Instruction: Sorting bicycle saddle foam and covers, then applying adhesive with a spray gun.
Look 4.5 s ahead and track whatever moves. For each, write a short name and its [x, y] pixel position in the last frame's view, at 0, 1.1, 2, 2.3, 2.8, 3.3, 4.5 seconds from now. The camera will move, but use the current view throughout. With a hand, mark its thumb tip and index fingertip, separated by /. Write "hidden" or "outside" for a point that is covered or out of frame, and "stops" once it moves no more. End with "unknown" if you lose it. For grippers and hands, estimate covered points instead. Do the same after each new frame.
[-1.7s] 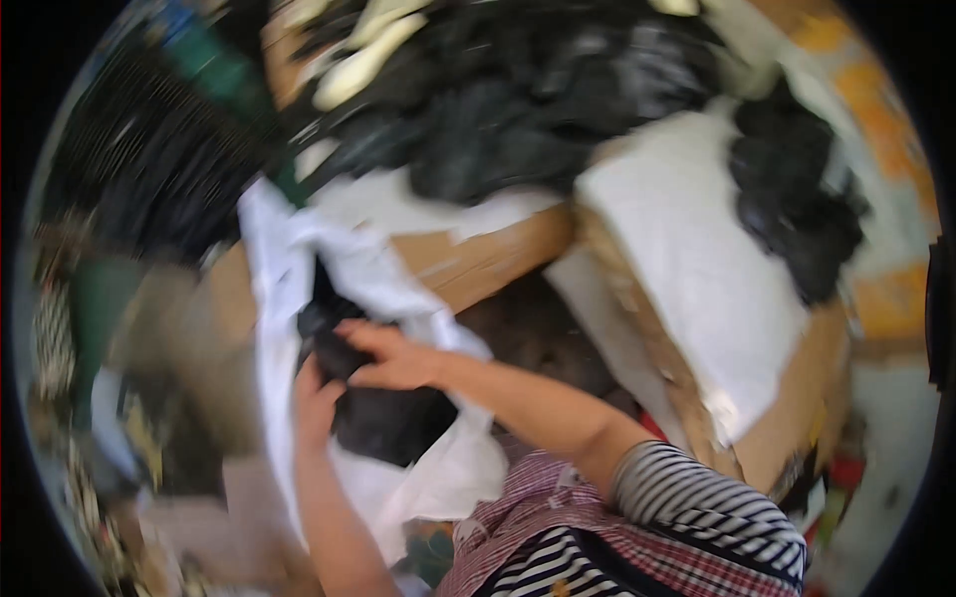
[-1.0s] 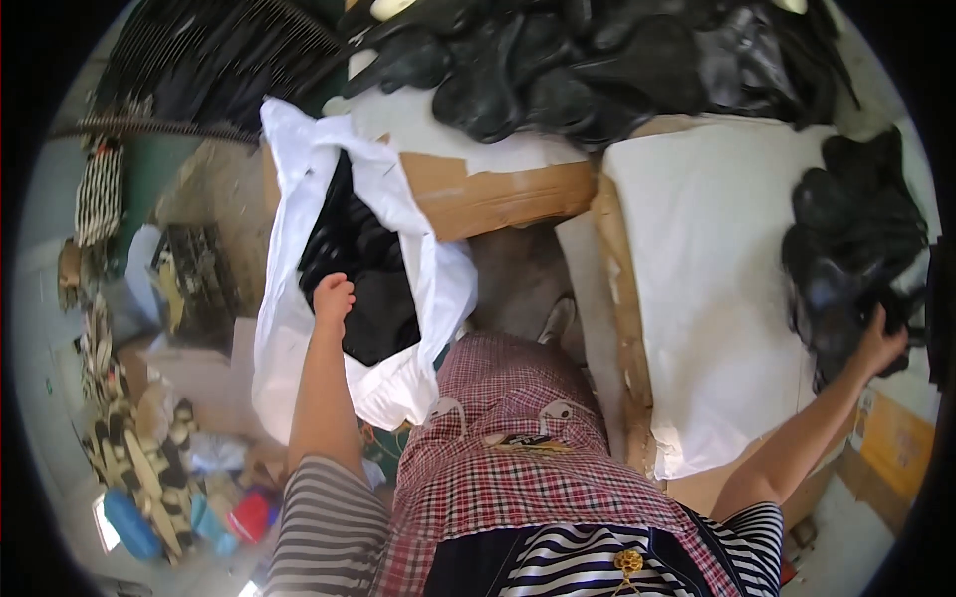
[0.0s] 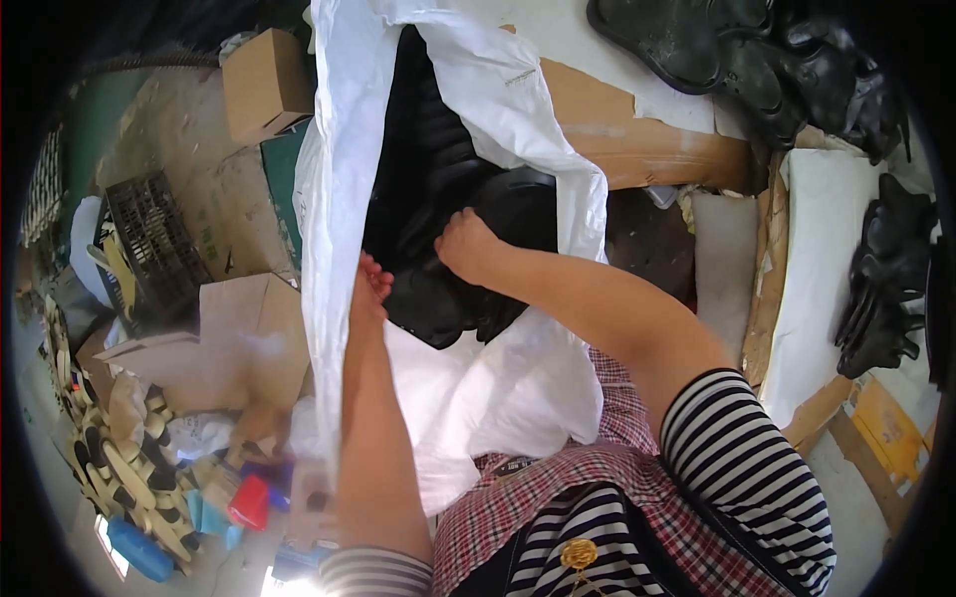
stack of black saddle shells: [456, 261] [462, 253] [466, 283] [457, 260] [468, 242] [490, 273] [867, 372]
left hand: [359, 249]/[368, 260] [386, 267]/[406, 239] [382, 265]/[403, 229] [394, 234]/[409, 207] [393, 222]/[426, 191] [363, 238]/[394, 197] [839, 345]/[862, 309]
right hand: [456, 257]/[454, 249] [362, 190]/[344, 169] [364, 216]/[336, 192] [373, 173]/[337, 161] [387, 151]/[363, 135] [381, 227]/[370, 207] [836, 404]/[840, 405]

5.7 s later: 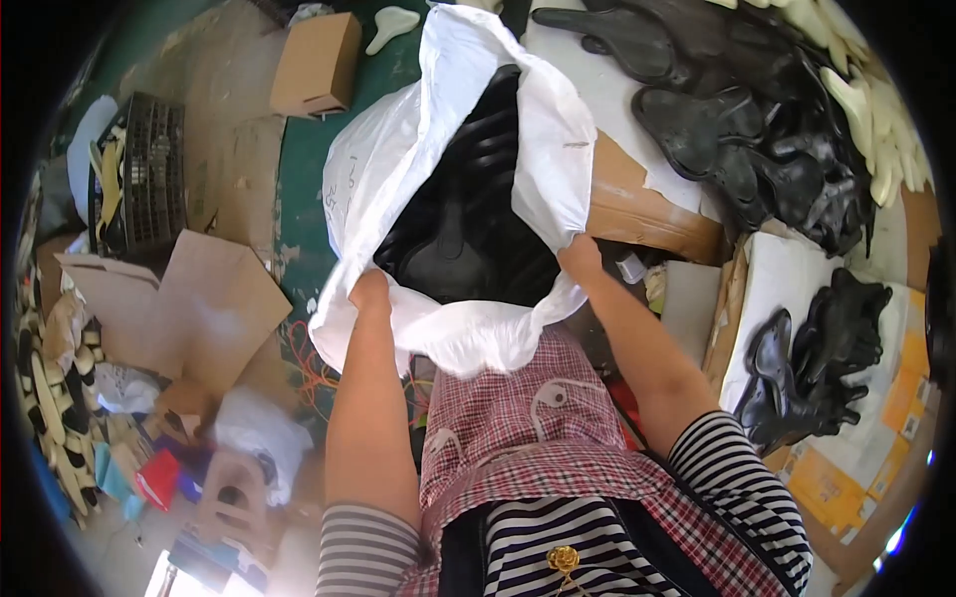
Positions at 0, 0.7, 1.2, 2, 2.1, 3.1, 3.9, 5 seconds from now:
large white woven sack: [456, 201] [385, 205] [451, 231] [404, 191] stops
stack of black saddle shells: hidden hidden hidden [445, 184] [451, 174] [404, 170] [734, 188] [808, 306]
left hand: [386, 280]/[366, 272] [274, 286]/[272, 277] [354, 284]/[318, 278] [456, 129]/[429, 89] [467, 118]/[442, 76] [382, 202]/[354, 189] [753, 272]/[747, 226] [476, 186]/[453, 168]
right hand: [564, 252]/[569, 246] [579, 257]/[582, 258] [611, 264]/[597, 255] [468, 170]/[478, 178] [478, 163]/[487, 174] [410, 201]/[431, 182] [805, 315]/[843, 285] [833, 363]/[840, 351]

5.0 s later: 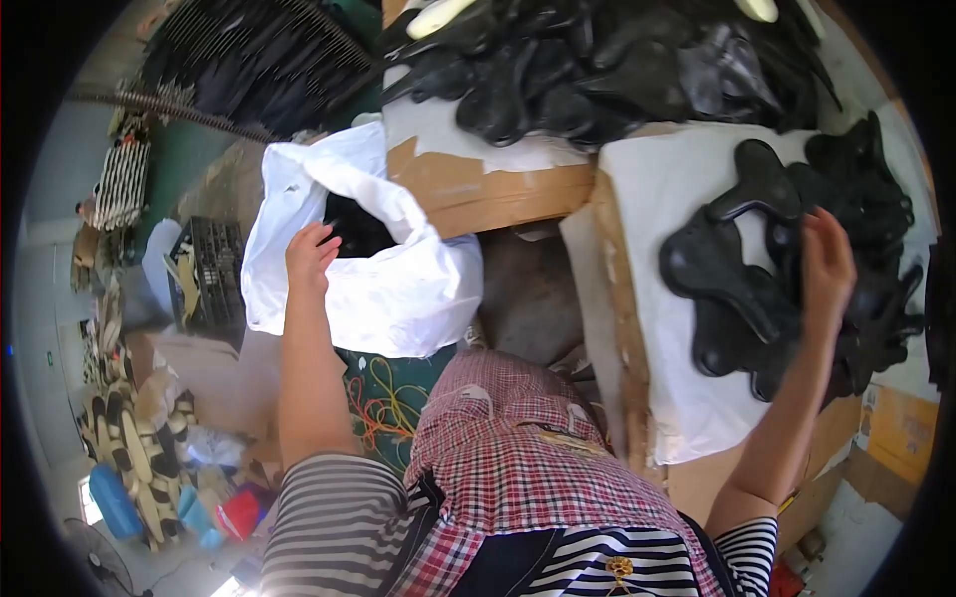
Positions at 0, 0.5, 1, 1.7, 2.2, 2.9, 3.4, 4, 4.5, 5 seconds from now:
large white woven sack: [358, 254] [366, 254] [377, 265] stops
stack of black saddle shells: hidden hidden hidden [421, 294] [410, 287] [394, 268] [398, 233] [814, 384] [782, 413] [782, 413]
stack of black saddle shells: hidden hidden hidden [352, 257] [351, 261] [343, 258] [287, 260] [647, 200] [800, 374] [800, 251]
left hand: [327, 225]/[326, 221] [369, 303]/[374, 303] [353, 267]/[350, 245] [361, 295]/[369, 259] [353, 292]/[358, 270] [343, 298]/[341, 278] [294, 297]/[280, 274] [548, 264]/[590, 178] [805, 361]/[819, 322] [800, 205]/[797, 190]
right hand: [807, 234]/[811, 213] [418, 333]/[419, 331] [425, 291]/[427, 286] [438, 327]/[423, 328] [429, 303]/[416, 294] [407, 291]/[405, 273] [371, 256]/[403, 210] [821, 402]/[848, 369] [737, 499]/[756, 505] [701, 532]/[723, 535]

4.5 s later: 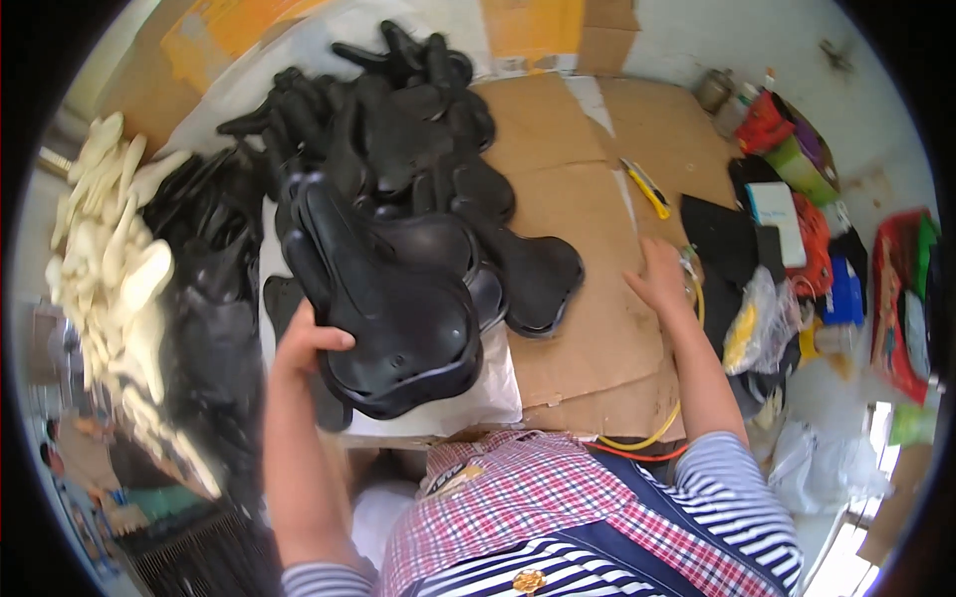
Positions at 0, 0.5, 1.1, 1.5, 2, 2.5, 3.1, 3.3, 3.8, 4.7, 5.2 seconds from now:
stack of black saddle shells: [381, 313] [303, 293] [299, 310] stops
metal spray gun: [689, 269] [684, 285] [496, 450] [391, 503] [383, 486] [349, 434] [342, 486] [333, 493] [337, 493] [343, 485] [339, 456]
black saddle shell: hidden hidden [283, 319] [256, 335] [186, 315] [67, 292] [66, 294] [66, 294] [66, 294] [66, 294] hidden
black saddle shell: hidden hidden hidden hidden hidden [221, 359] [225, 369] [209, 332] [166, 297] hidden hidden
black saddle shell: hidden hidden hidden hidden hidden hidden hidden [196, 385] [196, 385] [121, 317] hidden
black saddle shell: hidden hidden hidden hidden hidden hidden hidden hidden [164, 368] [164, 368] [175, 347]
left hand: [341, 345]/[344, 277] [261, 310]/[269, 278] [309, 321]/[308, 317] [294, 315]/[302, 313] [231, 302]/[238, 293] [119, 287]/[122, 278] [247, 334]/[249, 326] [238, 321]/[238, 318] [211, 306]/[221, 299] [209, 295]/[217, 292] [242, 303]/[247, 306]
right hand: [625, 273]/[640, 239] [671, 309]/[681, 275] [467, 498]/[472, 449] [352, 533]/[349, 480] [317, 526]/[348, 456] [307, 478]/[323, 415] [306, 522]/[315, 461] [306, 523]/[308, 468] [297, 523]/[309, 465] [299, 510]/[320, 460] [305, 482]/[318, 434]

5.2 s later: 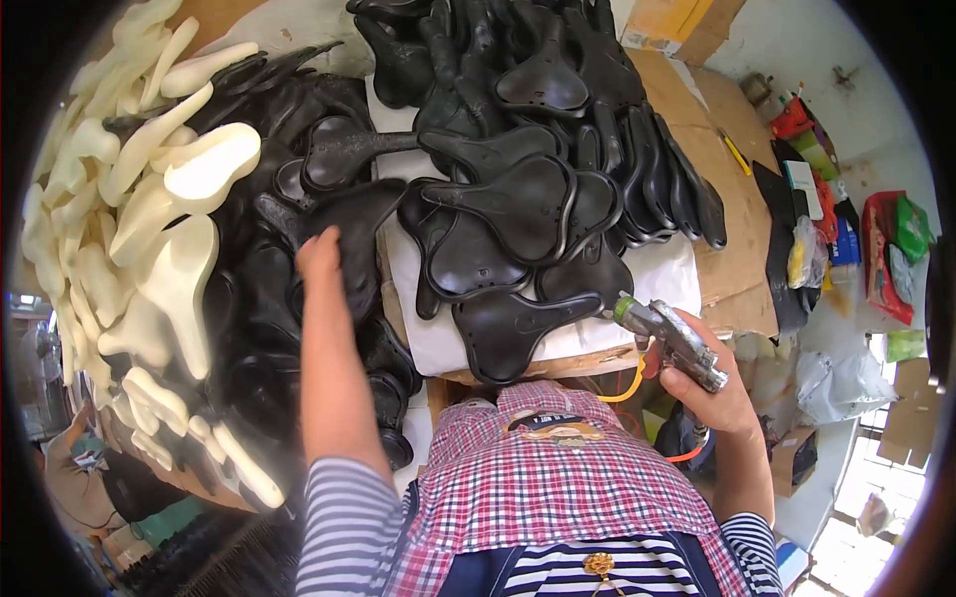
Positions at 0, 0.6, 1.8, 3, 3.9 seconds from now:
metal spray gun: [669, 340] [714, 338] [783, 246] [755, 245] [733, 304]
black saddle shell: [515, 204] [515, 204] [491, 234] [489, 267] [456, 258]
black saddle shell: [500, 152] [500, 152] [500, 152] [444, 117] [316, 105]
left hand: [334, 231]/[335, 239] [451, 229]/[448, 235] [479, 263]/[479, 243] [472, 153]/[450, 162] [430, 282]/[411, 280]
right hand: [665, 376]/[665, 313] [702, 372]/[709, 310] [786, 292]/[765, 215] [754, 288]/[740, 213] [733, 348]/[719, 272]

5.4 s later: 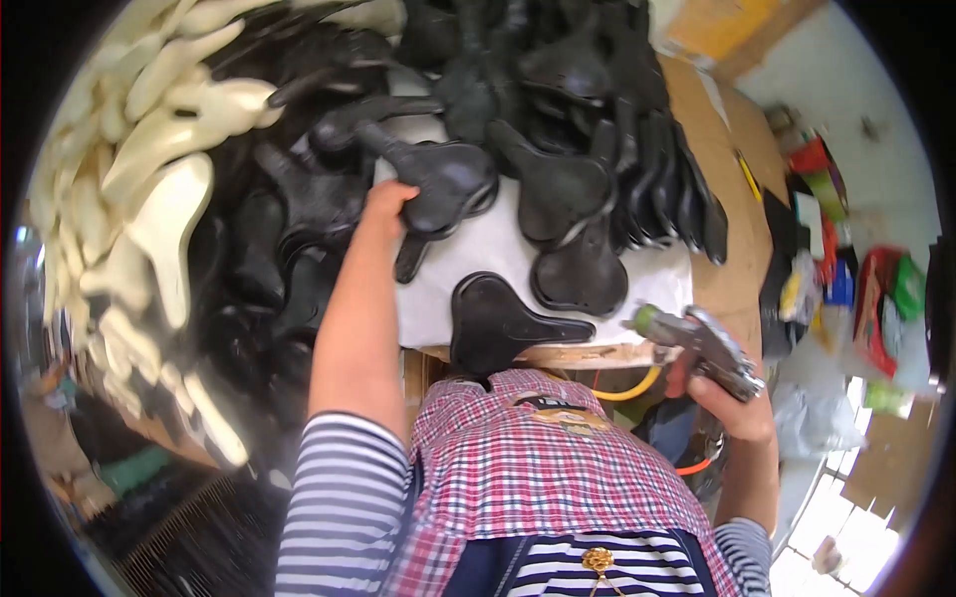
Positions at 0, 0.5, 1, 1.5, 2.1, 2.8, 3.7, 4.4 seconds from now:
metal spray gun: [702, 346] [680, 275] [669, 297] [709, 324] [753, 352] [767, 333] [761, 255] [723, 262]
black saddle shell: [441, 182] [485, 153] outside outside outside outside hidden hidden
black saddle shell: [500, 321] [500, 321] [500, 321] [500, 321] [515, 179] [445, 171] outside outside
black saddle shell: [556, 190] [556, 190] [556, 190] [556, 190] [556, 190] [556, 190] [556, 190] [476, 112]
left hand: [414, 187]/[417, 178] [453, 179]/[439, 167] [281, 39]/[271, 38] [458, 290]/[437, 264] [460, 210]/[453, 205] [410, 208]/[414, 195] [437, 99]/[434, 101] [441, 139]/[444, 132]
right hand: [695, 388]/[691, 319] [669, 320]/[657, 248] [664, 337]/[664, 274] [699, 357]/[699, 302] [739, 387]/[747, 332] [752, 371]/[764, 306] [737, 291]/[753, 223] [703, 309]/[721, 236]

